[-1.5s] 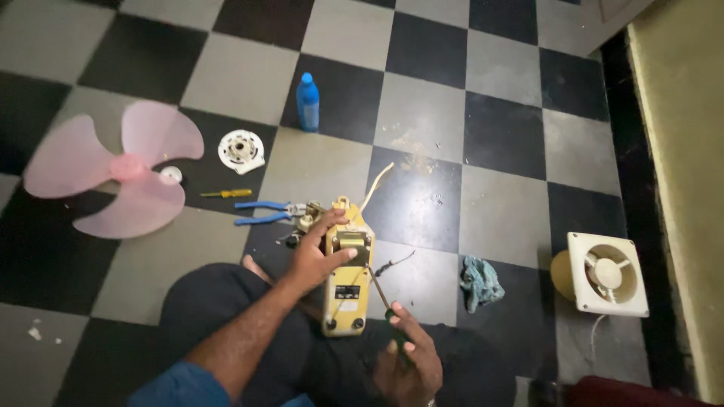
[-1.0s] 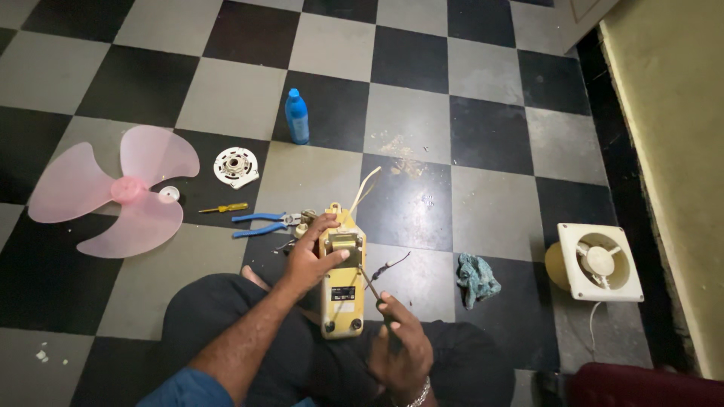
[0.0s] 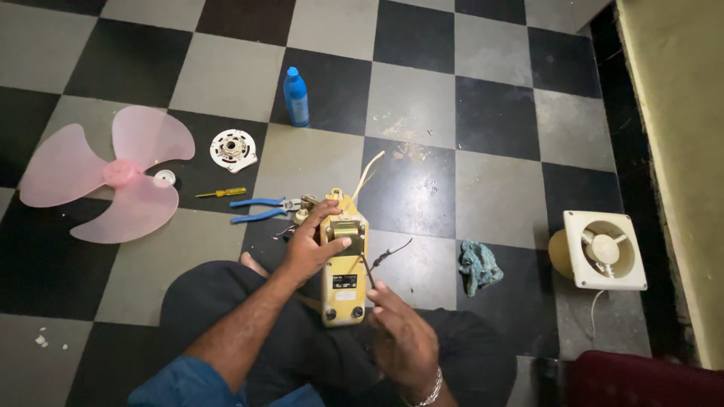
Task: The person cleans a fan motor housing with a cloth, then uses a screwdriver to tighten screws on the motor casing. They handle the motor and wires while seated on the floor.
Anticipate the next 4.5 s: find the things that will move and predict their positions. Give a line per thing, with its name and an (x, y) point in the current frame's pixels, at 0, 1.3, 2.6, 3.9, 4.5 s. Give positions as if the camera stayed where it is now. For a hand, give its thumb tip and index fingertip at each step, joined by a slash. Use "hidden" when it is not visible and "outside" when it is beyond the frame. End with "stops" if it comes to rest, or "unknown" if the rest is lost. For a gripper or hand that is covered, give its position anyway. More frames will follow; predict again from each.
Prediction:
green-handled screwdriver: (374, 291) (375, 296) (376, 292) (391, 289) (390, 267)
right hand: (371, 315)/(379, 304) (374, 317)/(373, 306) (371, 313)/(371, 296) (391, 303)/(404, 292) (387, 278)/(404, 273)

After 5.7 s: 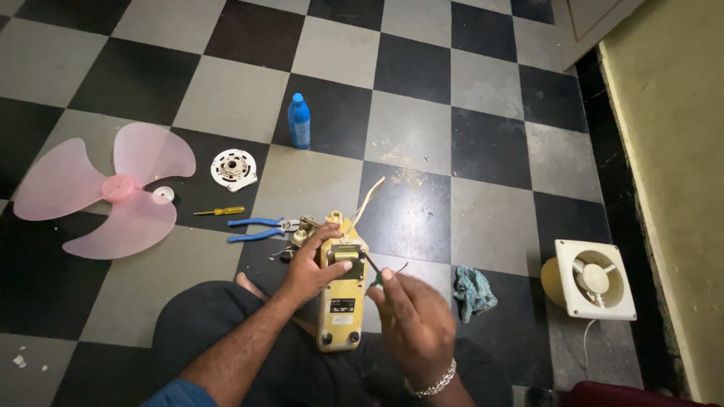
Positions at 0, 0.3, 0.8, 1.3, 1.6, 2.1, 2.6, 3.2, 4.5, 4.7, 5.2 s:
right hand: (375, 293)/(387, 265) (372, 292)/(386, 271) (376, 297)/(380, 277) (372, 295)/(377, 276) (370, 291)/(380, 264) (367, 290)/(374, 270) (371, 302)/(368, 278) (370, 297)/(370, 274) (375, 299)/(382, 280) (373, 293)/(382, 271) (373, 292)/(377, 268)

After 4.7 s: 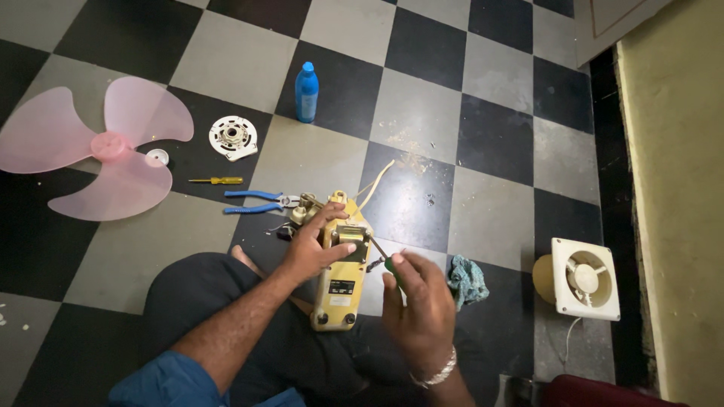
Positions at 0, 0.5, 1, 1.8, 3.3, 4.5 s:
yellow fan motor housing: (342, 270) (343, 271) (344, 270) (342, 271) (343, 272) (358, 273)
green-handled screwdriver: (389, 263) (393, 265) (392, 266) (349, 265) (340, 250) (438, 256)
left hand: (352, 248)/(347, 218) (353, 248)/(347, 219) (353, 248)/(347, 218) (356, 250)/(349, 220) (357, 247)/(352, 217) (384, 248)/(379, 219)
right hand: (382, 275)/(396, 254) (383, 274)/(393, 250) (388, 282)/(403, 268) (353, 291)/(358, 286) (355, 280)/(353, 259) (446, 271)/(460, 257)

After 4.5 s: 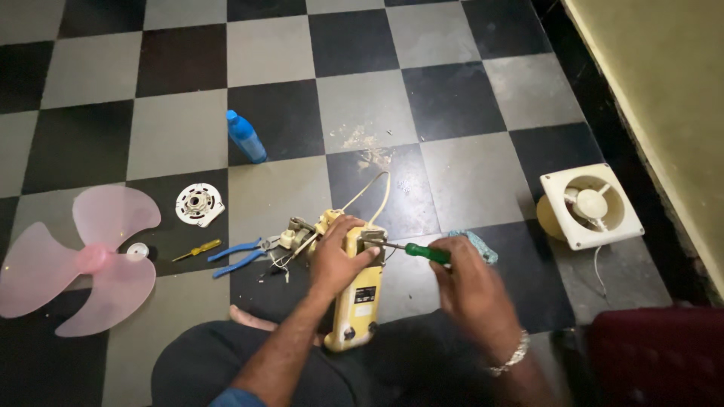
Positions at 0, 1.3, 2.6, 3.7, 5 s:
yellow fan motor housing: (358, 285) (375, 286) stops
green-handled screwdriver: (414, 250) (422, 253) (420, 251) (428, 255) (454, 286)
left hand: (375, 252)/(360, 226) (395, 252)/(379, 226) (395, 252)/(379, 225) (396, 251)/(378, 225) (393, 264)/(381, 223)
right hand: (427, 261)/(434, 243) (430, 262)/(447, 248) (434, 262)/(447, 253) (439, 273)/(446, 256) (465, 297)/(467, 285)

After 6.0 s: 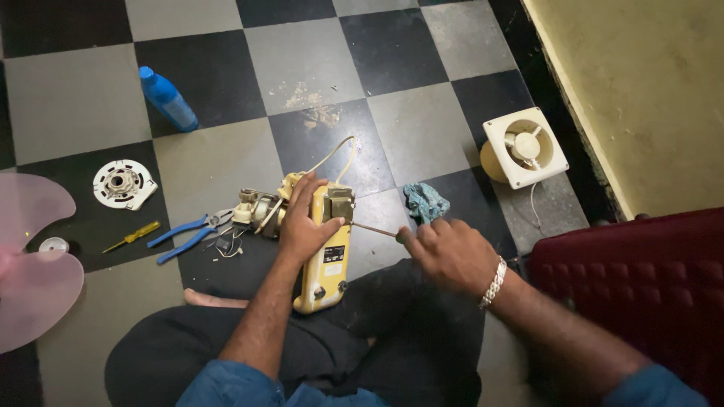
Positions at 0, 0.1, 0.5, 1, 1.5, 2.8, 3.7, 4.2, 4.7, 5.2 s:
yellow fan motor housing: (327, 246) (326, 246) (325, 247) (325, 248) (325, 248) (326, 247) (305, 223) (297, 217) (300, 220) (294, 217)
green-handled screwdriver: (397, 236) (399, 240) (390, 236) (393, 238) (393, 239) (411, 231) (368, 198) (345, 214) stops
blue-green cloth: (425, 202) (425, 202) (425, 202) (425, 202) (425, 202) (425, 202) (425, 202) (439, 205) (384, 157) (159, 124)
left hand: (340, 220)/(324, 182) (340, 221)/(325, 182) (340, 222)/(324, 183) (339, 223)/(324, 184) (339, 223)/(322, 185) (339, 222)/(290, 191) (285, 206)/(310, 197) (263, 203)/(297, 188) (268, 201)/(296, 196) (264, 200)/(289, 190)
right hand: (422, 251)/(408, 229) (406, 246)/(411, 237) (408, 241)/(410, 228) (406, 253)/(410, 240) (407, 248)/(412, 234) (411, 243)/(411, 238) (352, 205)/(356, 197) (401, 196)/(416, 191) (398, 162)/(411, 147) (260, 200)/(244, 179)

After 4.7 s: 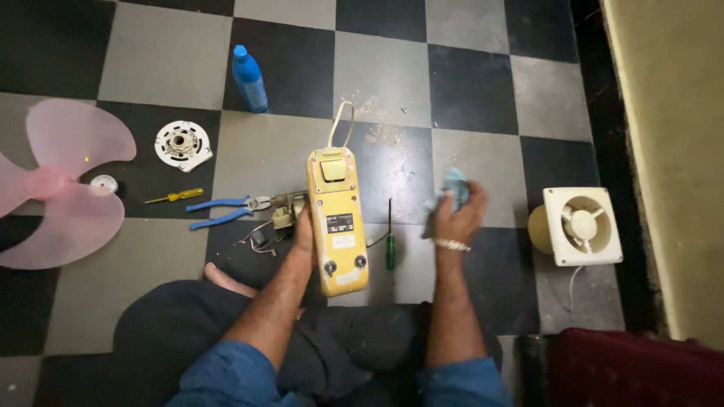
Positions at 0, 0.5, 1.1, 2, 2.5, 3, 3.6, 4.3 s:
yellow fan motor housing: (338, 220) (333, 216) (334, 208) (337, 218) (329, 219) (343, 219) (324, 204) (320, 203)
blue-green cloth: (449, 194) (332, 170) (329, 205) (340, 195) (339, 226) (346, 254) (328, 256) (346, 289)
left hand: (314, 193)/(341, 196) (310, 192)/(336, 188) (326, 205)/(336, 196) (313, 194)/(333, 194) (307, 197)/(332, 194) (317, 194)/(338, 193) (298, 186)/(323, 181) (294, 183)/(320, 181)
right hand: (451, 192)/(468, 181) (310, 194)/(301, 171) (308, 217)/(299, 199) (351, 200)/(353, 187) (340, 218)/(334, 214) (307, 279)/(305, 257) (340, 260)/(344, 244) (378, 262)/(383, 248)

